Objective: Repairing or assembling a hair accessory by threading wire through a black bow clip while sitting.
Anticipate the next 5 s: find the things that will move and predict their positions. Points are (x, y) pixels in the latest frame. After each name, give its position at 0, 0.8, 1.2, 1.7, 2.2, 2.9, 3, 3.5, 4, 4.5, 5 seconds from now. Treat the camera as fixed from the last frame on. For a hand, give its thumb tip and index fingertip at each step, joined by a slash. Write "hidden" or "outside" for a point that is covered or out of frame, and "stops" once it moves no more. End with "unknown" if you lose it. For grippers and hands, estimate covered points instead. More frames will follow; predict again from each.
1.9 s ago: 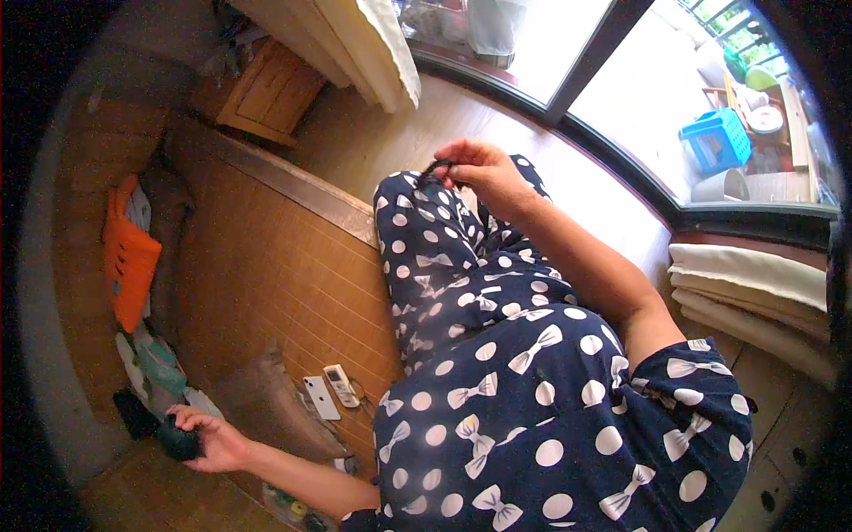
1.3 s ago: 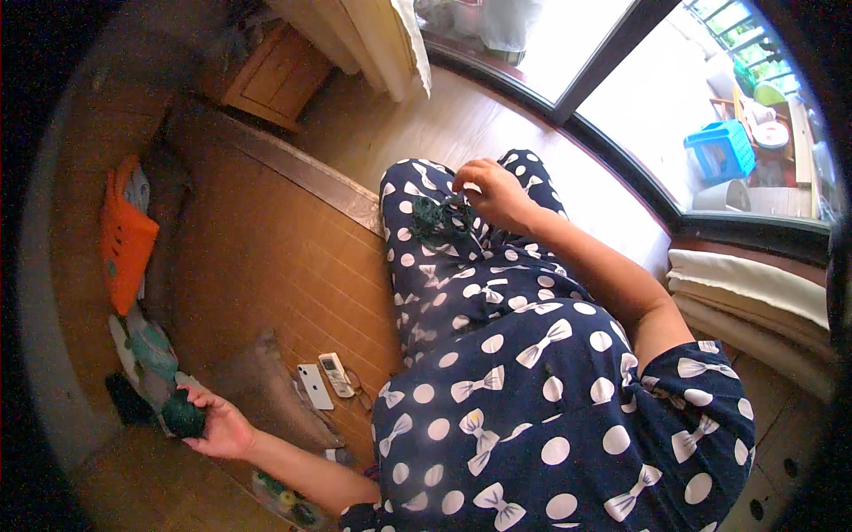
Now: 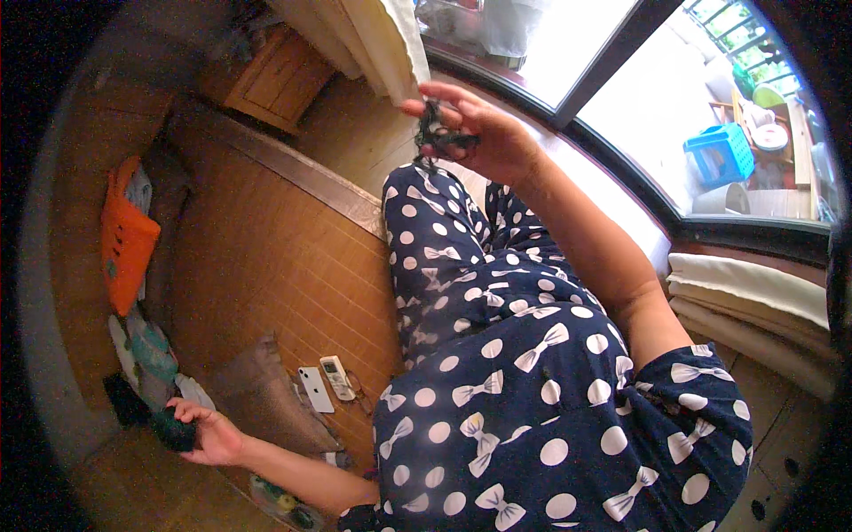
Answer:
dark green yarn ball: (174, 430) (184, 432) (182, 403) (179, 414) (164, 432) (355, 319) (371, 317) (391, 321) (402, 303) stops
tangled dark green yarn bunch: (437, 134) (422, 200) (423, 181) (427, 174) (450, 120) (456, 131) (453, 131) (448, 130) (443, 161) (438, 193) (451, 180)
left hand: (182, 450)/(168, 401) (190, 455)/(175, 409) (187, 431)/(174, 373) (182, 437)/(171, 385) (166, 452)/(154, 410) (362, 323)/(346, 306) (380, 321)/(360, 303) (379, 337)/(367, 314) (425, 181)/(419, 151) (427, 172)/(447, 183) (436, 185)/(447, 189)
right hand: (461, 102)/(422, 87) (471, 222)/(463, 219) (430, 216)/(413, 216) (431, 165)/(432, 156) (462, 90)/(460, 92) (448, 91)/(443, 99) (444, 89)/(442, 99) (436, 83)/(430, 92) (437, 123)/(429, 126) (455, 195)/(448, 193) (459, 173)/(458, 188)

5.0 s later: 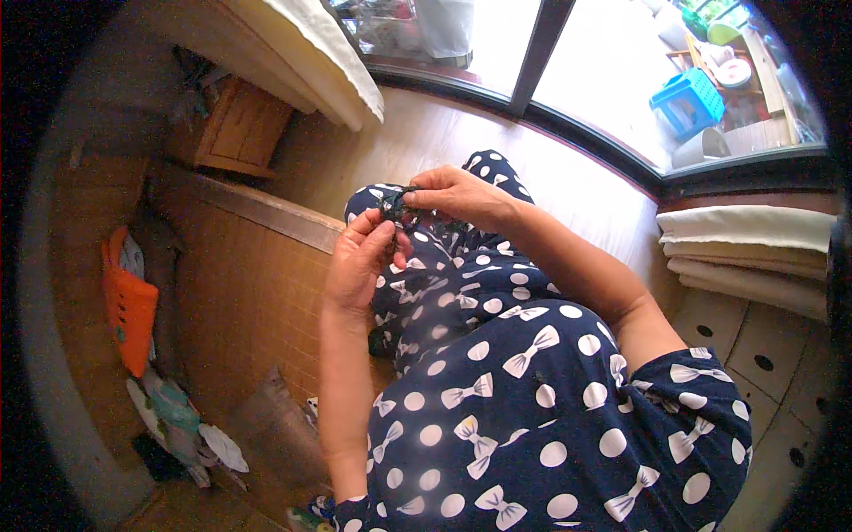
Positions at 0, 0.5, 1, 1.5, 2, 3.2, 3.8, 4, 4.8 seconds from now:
tangled dark green yarn bunch: (398, 210) (411, 195) (407, 189) (438, 163) (421, 153) (372, 234) (350, 252) (349, 247) (351, 242)
left hand: (384, 219)/(396, 220) (376, 230)/(381, 226) (336, 222)/(340, 217) (326, 248)/(323, 236) (275, 264)/(287, 260) (356, 255)/(363, 252) (360, 250)/(357, 248) (354, 250)/(351, 250) (344, 251)/(339, 244)
right hand: (404, 202)/(407, 217) (429, 176)/(420, 188) (432, 174)/(428, 188) (445, 144)/(432, 170) (444, 125)/(435, 158) (418, 210)/(398, 202) (362, 241)/(357, 237) (361, 236)/(358, 232) (343, 222)/(344, 225)

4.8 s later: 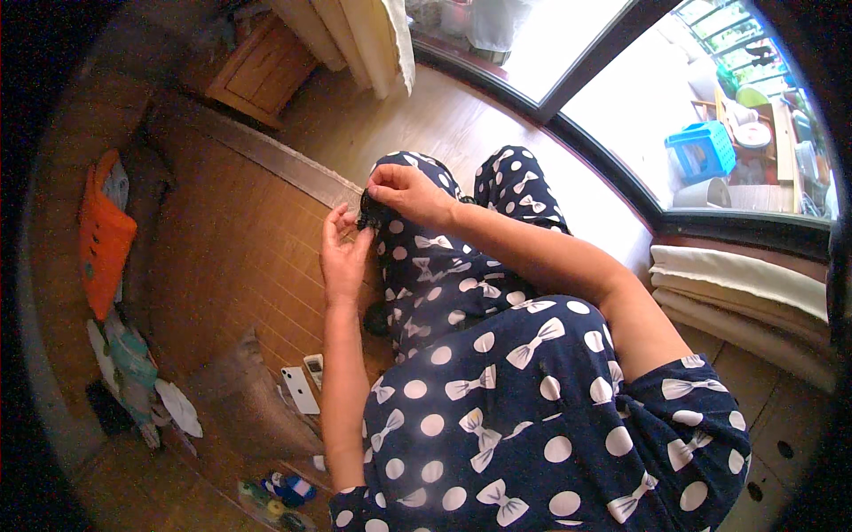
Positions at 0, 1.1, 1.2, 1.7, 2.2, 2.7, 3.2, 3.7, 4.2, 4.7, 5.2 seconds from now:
tangled dark green yarn bunch: (371, 213) (379, 201) (377, 202) (370, 200) (435, 208) (442, 170) (522, 153) (511, 165) (448, 190) (430, 201) (444, 198)
tangled dark green yarn bunch: hidden hidden hidden hidden (334, 227) (312, 214) (357, 205) (387, 215) hidden hidden hidden
left hand: (362, 220)/(357, 212) (336, 244)/(335, 235) (344, 246)/(336, 232) (352, 214)/(355, 217) (302, 212)/(315, 209) (284, 218)/(295, 214) (327, 213)/(335, 223) (339, 220)/(323, 201) (426, 181)/(433, 181) (415, 175)/(425, 174) (440, 171)/(450, 170)
right hand: (368, 190)/(368, 193) (392, 168)/(388, 150) (403, 177)/(402, 162) (431, 180)/(431, 182) (442, 183)/(440, 167) (444, 172)/(438, 171) (529, 141)/(523, 140) (523, 157)/(519, 159) (457, 164)/(448, 163) (433, 191)/(429, 188) (430, 189)/(421, 173)

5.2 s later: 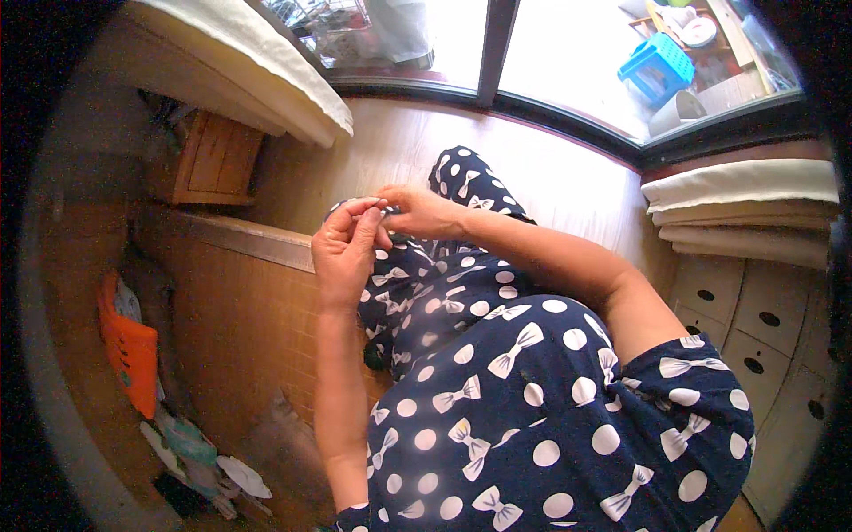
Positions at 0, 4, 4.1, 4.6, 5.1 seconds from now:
tangled dark green yarn bunch: (393, 229) (396, 204) (404, 198) (448, 197) (441, 100)
left hand: (373, 209)/(383, 204) (275, 190)/(269, 169) (259, 137)/(271, 124) (349, 38)/(398, 56) outside

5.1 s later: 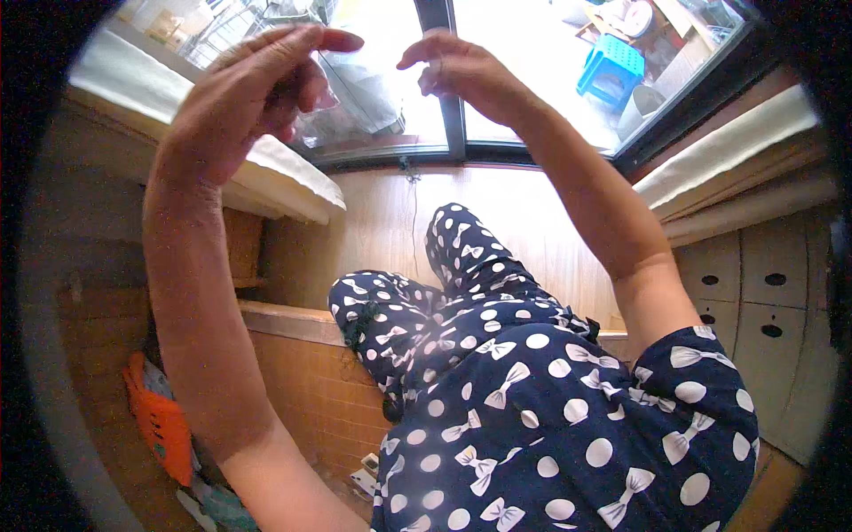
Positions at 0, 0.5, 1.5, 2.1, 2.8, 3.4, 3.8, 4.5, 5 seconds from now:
tangled dark green yarn bunch: (411, 173) (416, 183) (437, 184) (452, 192) (484, 221) (439, 248) (440, 250) (446, 237) (441, 227)
right hand: (426, 69)/(405, 60) (431, 186)/(423, 184) (439, 178)/(435, 177) (489, 159)/(489, 157) (534, 181)/(524, 173) (448, 258)/(450, 249) (450, 256)/(455, 249) (486, 211)/(487, 215) (466, 223)/(461, 207)

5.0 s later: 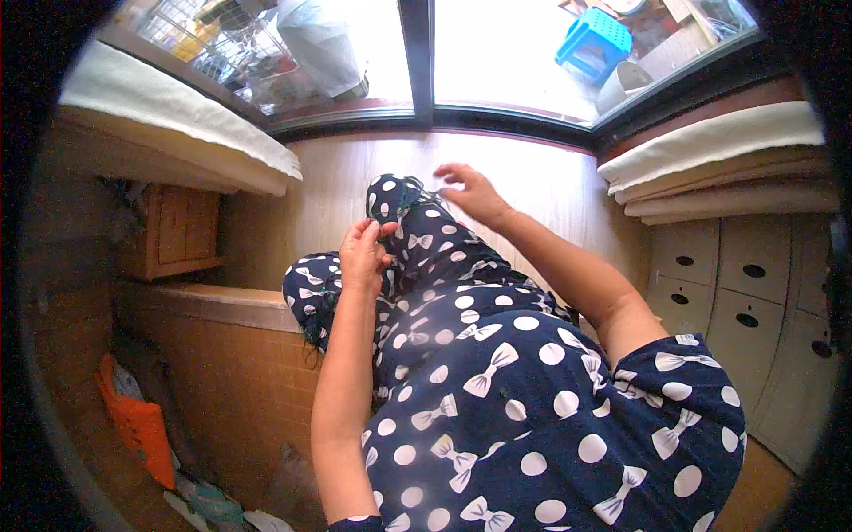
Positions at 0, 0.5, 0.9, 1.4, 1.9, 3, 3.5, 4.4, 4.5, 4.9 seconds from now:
tangled dark green yarn bunch: (415, 197) (418, 198) (456, 201) (493, 171) (494, 150) (531, 164) (530, 147) (565, 138) (542, 143) (470, 174)
left hand: (376, 222)/(376, 219) (373, 220)/(372, 218) (419, 226)/(407, 211) (390, 213)/(392, 215) (357, 233)/(358, 233) (206, 219)/(193, 189) (299, 241)/(304, 236) (272, 247)/(272, 227) (311, 228)/(313, 193) (477, 211)/(459, 172)
right hand: (442, 191)/(437, 174) (423, 201)/(425, 197) (458, 188)/(457, 192) (503, 162)/(502, 166) (534, 136)/(529, 138) (544, 133)/(540, 134) (556, 109)/(547, 112) (594, 84)/(585, 85) (568, 88)/(561, 90) (497, 113)/(487, 111)

